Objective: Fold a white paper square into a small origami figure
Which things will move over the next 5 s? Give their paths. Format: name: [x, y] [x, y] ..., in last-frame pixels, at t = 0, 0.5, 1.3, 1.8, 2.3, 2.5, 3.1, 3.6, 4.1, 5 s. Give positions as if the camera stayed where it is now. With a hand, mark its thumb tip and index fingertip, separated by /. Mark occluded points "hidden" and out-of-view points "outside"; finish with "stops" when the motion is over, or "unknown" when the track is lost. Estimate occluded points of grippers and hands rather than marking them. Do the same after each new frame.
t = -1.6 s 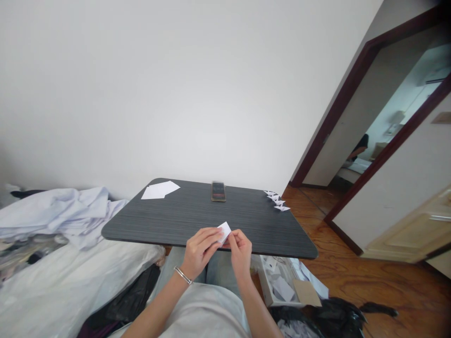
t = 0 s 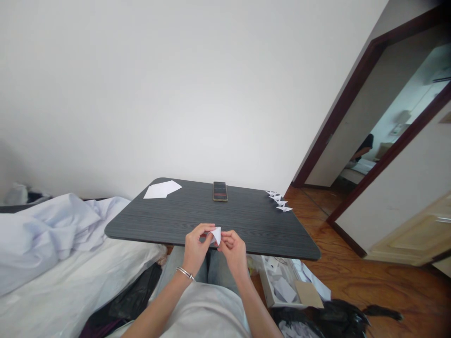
right hand: [218, 238]/[220, 236] [219, 240]/[216, 232] [221, 239]/[218, 229] [222, 236]/[219, 228] [223, 237]/[221, 226] [223, 238]/[222, 227] [222, 239]/[221, 228] [222, 240]/[221, 229] [220, 242]/[219, 230] [224, 240]/[217, 230]

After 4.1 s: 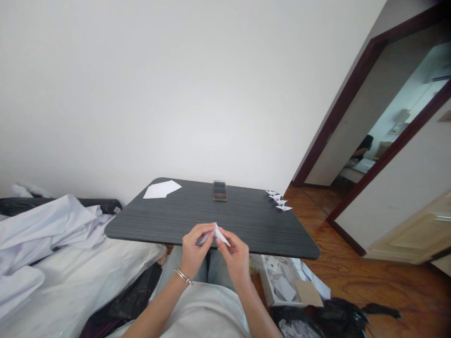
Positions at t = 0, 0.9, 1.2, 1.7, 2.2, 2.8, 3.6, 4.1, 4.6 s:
right hand: [220, 242]/[218, 230] [223, 239]/[216, 230] [225, 239]/[217, 229] [225, 239]/[219, 229] [226, 239]/[218, 229] [227, 236]/[219, 229] [230, 235]/[223, 226] [225, 237]/[218, 230] [220, 239]/[217, 230]

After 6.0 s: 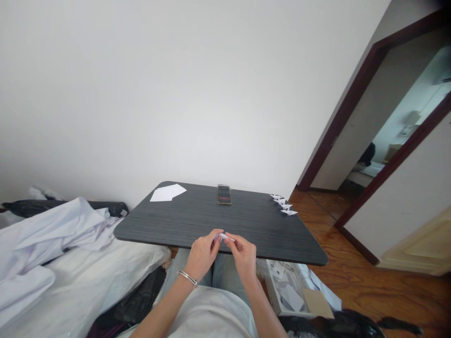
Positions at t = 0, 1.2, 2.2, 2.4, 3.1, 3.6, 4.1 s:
left hand: [220, 238]/[223, 233] [218, 237]/[223, 235] [217, 234]/[218, 235] [217, 235]/[217, 235] [222, 238]/[219, 232] [219, 235]/[218, 225] [217, 232]/[219, 226]
right hand: [228, 239]/[224, 236] [231, 240]/[228, 243] [224, 241]/[225, 241] [221, 241]/[221, 246] [222, 241]/[222, 246] [222, 242]/[223, 248] [227, 239]/[226, 245]

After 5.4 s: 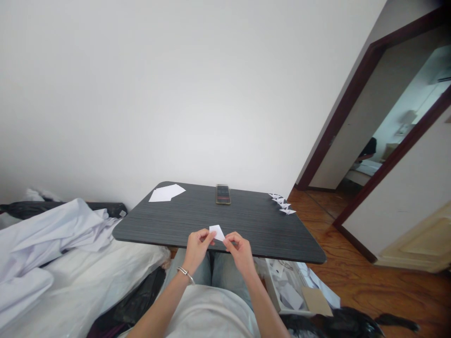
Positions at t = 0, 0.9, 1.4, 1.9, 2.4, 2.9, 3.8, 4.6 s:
left hand: [216, 232]/[215, 244] [216, 232]/[215, 230] [217, 233]/[215, 244] [221, 237]/[222, 244] [219, 235]/[218, 243] [214, 233]/[215, 235] [214, 231]/[218, 227] [215, 233]/[215, 226]
right hand: [225, 240]/[223, 245] [222, 241]/[222, 248] [218, 242]/[219, 252] [222, 239]/[223, 249] [224, 239]/[224, 247] [227, 237]/[223, 238] [229, 237]/[230, 233] [226, 239]/[224, 236]

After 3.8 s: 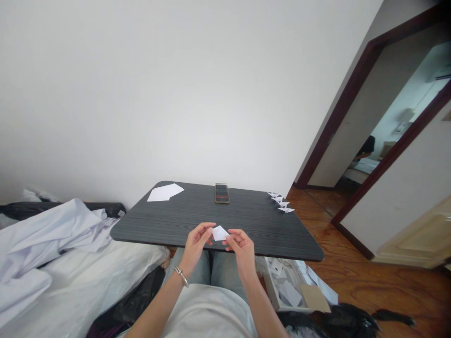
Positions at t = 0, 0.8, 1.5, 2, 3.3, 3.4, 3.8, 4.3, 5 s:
left hand: [212, 230]/[216, 226] [214, 232]/[214, 225] [214, 232]/[216, 227] [217, 237]/[220, 232] [218, 238]/[221, 237] [218, 238]/[222, 236] [221, 242]/[223, 235] stops

